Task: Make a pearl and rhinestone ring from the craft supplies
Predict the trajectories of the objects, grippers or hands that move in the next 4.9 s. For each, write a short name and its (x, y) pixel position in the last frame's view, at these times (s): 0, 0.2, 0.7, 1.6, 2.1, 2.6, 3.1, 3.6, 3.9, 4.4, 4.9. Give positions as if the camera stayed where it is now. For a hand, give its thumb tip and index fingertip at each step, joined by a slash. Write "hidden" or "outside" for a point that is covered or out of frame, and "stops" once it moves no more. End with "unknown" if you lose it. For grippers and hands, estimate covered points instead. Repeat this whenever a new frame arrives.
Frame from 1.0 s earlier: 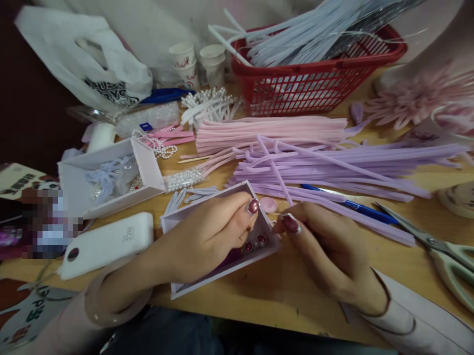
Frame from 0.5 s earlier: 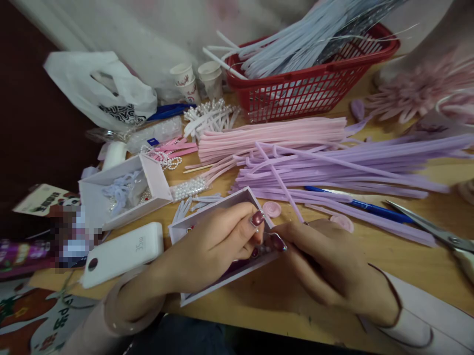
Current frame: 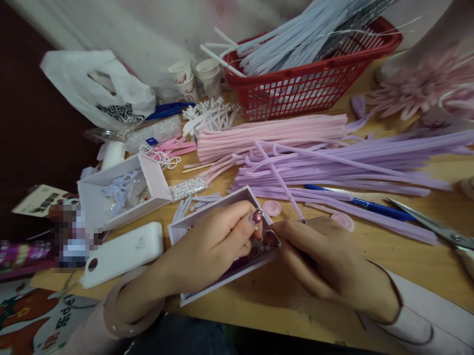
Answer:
thin metal wire: (267, 228) (266, 228) (281, 235) (283, 219) (274, 228) (267, 227) (267, 228) (265, 229) (265, 229) (275, 236) (288, 246)
left hand: (262, 211)/(252, 240) (261, 211)/(249, 240) (277, 220)/(255, 252) (246, 238)/(253, 247) (252, 220)/(252, 235) (259, 212)/(245, 246) (259, 212)/(247, 244) (263, 214)/(249, 245) (262, 216)/(250, 245) (282, 220)/(258, 254) (271, 212)/(256, 238)
right hand: (281, 239)/(286, 258) (278, 239)/(284, 257) (269, 252)/(267, 240) (285, 225)/(283, 240) (281, 235)/(279, 247) (277, 243)/(276, 258) (278, 241)/(273, 256) (278, 244)/(282, 264) (278, 243)/(281, 263) (269, 260)/(270, 247) (296, 245)/(278, 245)

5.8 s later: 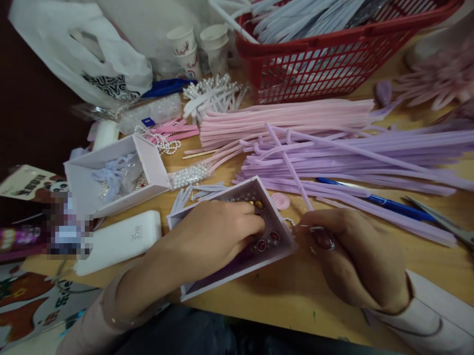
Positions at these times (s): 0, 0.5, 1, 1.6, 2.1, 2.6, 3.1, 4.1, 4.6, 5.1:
thin metal wire: (302, 226) (301, 226) (307, 220) (303, 221) (299, 225) (286, 221) (271, 229) (271, 228) (287, 237) (281, 233)
small white pearl bead: hidden hidden hidden hidden hidden (255, 204) (267, 219) (271, 221) hidden hidden
left hand: (250, 233)/(255, 241) (251, 231)/(255, 235) (233, 208)/(237, 211) (228, 216)/(234, 218) (225, 214)/(235, 213) (248, 206)/(248, 218) (271, 210)/(260, 245) (274, 211)/(262, 245) (287, 221)/(270, 245) (236, 188)/(236, 201)
right hand: (310, 232)/(294, 233) (312, 232)/(295, 237) (315, 228)/(299, 230) (315, 231)/(297, 229) (311, 235)/(292, 233) (302, 234)/(284, 231) (297, 235)/(281, 247) (297, 235)/(280, 247) (281, 245)/(280, 238) (301, 230)/(287, 242)

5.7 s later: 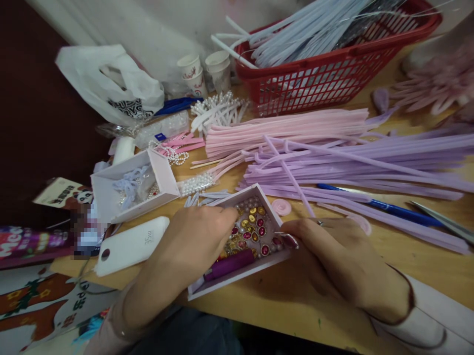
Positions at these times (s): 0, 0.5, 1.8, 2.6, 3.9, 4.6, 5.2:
thin metal wire: (278, 234) (277, 235) (275, 235) (272, 241) (271, 238) (270, 239) (286, 254)
small white pearl bead: hidden hidden (248, 220) (265, 231) (266, 230) (271, 234) hidden
left hand: (225, 222)/(223, 232) (232, 225)/(230, 229) (242, 220)/(246, 224) (266, 224)/(257, 257) (267, 224)/(252, 253) (276, 226)/(258, 257) (296, 250)/(263, 260)
right hand: (295, 233)/(287, 246) (296, 238)/(287, 248) (293, 236)/(284, 248) (296, 247)/(283, 261) (294, 244)/(283, 258) (289, 248)/(279, 255) (279, 259)/(277, 250)

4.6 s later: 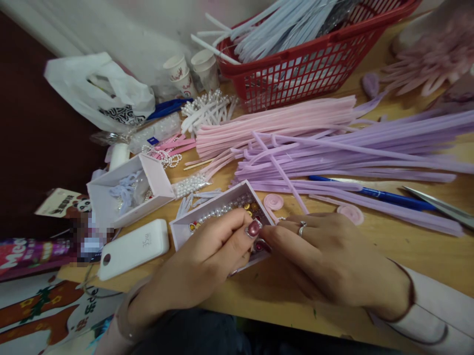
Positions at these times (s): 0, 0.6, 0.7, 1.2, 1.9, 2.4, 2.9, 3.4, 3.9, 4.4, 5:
thin metal wire: (260, 234) (272, 247) (273, 246) (288, 212) (284, 212) (284, 214) (281, 211) (280, 214) (278, 215) (277, 217) (275, 219)
left hand: (262, 221)/(247, 252) (277, 242)/(252, 255) (271, 236)/(250, 252) (229, 211)/(233, 211) (223, 220)/(229, 222) (224, 217)/(235, 215) (221, 220)/(222, 224) (224, 211)/(230, 208) (220, 215)/(223, 213) (218, 217)/(222, 215) (220, 213)/(228, 210)
right hand: (277, 241)/(270, 249) (265, 252)/(267, 244) (275, 243)/(276, 251) (293, 222)/(283, 223) (290, 221)/(283, 226) (289, 223)/(283, 228) (292, 224)/(286, 231) (287, 227)/(283, 233) (287, 228)/(284, 235) (288, 228)/(280, 229) (288, 230)/(279, 234)

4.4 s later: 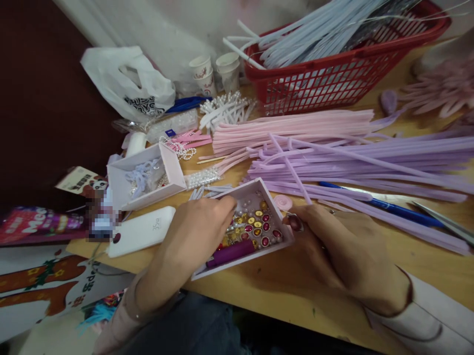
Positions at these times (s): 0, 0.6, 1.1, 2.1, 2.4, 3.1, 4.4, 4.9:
thin metal wire: (289, 214) (286, 216) (286, 217) (285, 216) (285, 217) (280, 218) (293, 216) (291, 215)
left hand: (228, 211)/(230, 210) (230, 207)/(236, 205) (237, 205)/(239, 205) (237, 203)/(237, 207) (237, 202)/(241, 209) (256, 199)/(254, 216) (250, 203)/(246, 211) (247, 203)/(248, 211)
right hand: (299, 224)/(289, 226) (298, 226)/(288, 230) (298, 229)/(287, 230) (294, 227)/(292, 238) (294, 228)/(290, 236) (293, 229)/(289, 238) (302, 226)/(302, 245) (299, 224)/(296, 235)

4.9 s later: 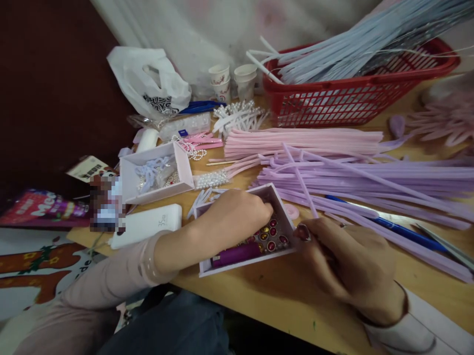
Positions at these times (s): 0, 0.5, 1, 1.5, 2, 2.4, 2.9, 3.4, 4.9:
thin metal wire: (301, 224) (299, 225) (298, 226) (291, 229) (286, 233) (286, 232) (308, 237) (312, 242) (317, 222)
small white pearl bead: hidden hidden hidden (279, 208) (288, 225) (290, 227) (306, 222) (309, 241) hidden
left hand: (254, 208)/(254, 217) (254, 211)/(257, 217) (253, 211)/(252, 214) (281, 207)/(265, 233) (293, 220)/(271, 245) (293, 222)/(273, 244) (302, 217)/(282, 242) (306, 215)/(287, 239) (253, 213)/(256, 219)
right hand: (309, 233)/(304, 244) (306, 236)/(301, 244) (306, 236)/(302, 248) (303, 238)/(296, 250) (309, 249)/(289, 252) (304, 247)/(289, 252) (288, 251)/(298, 241) (290, 243)/(299, 241) (317, 231)/(308, 239)

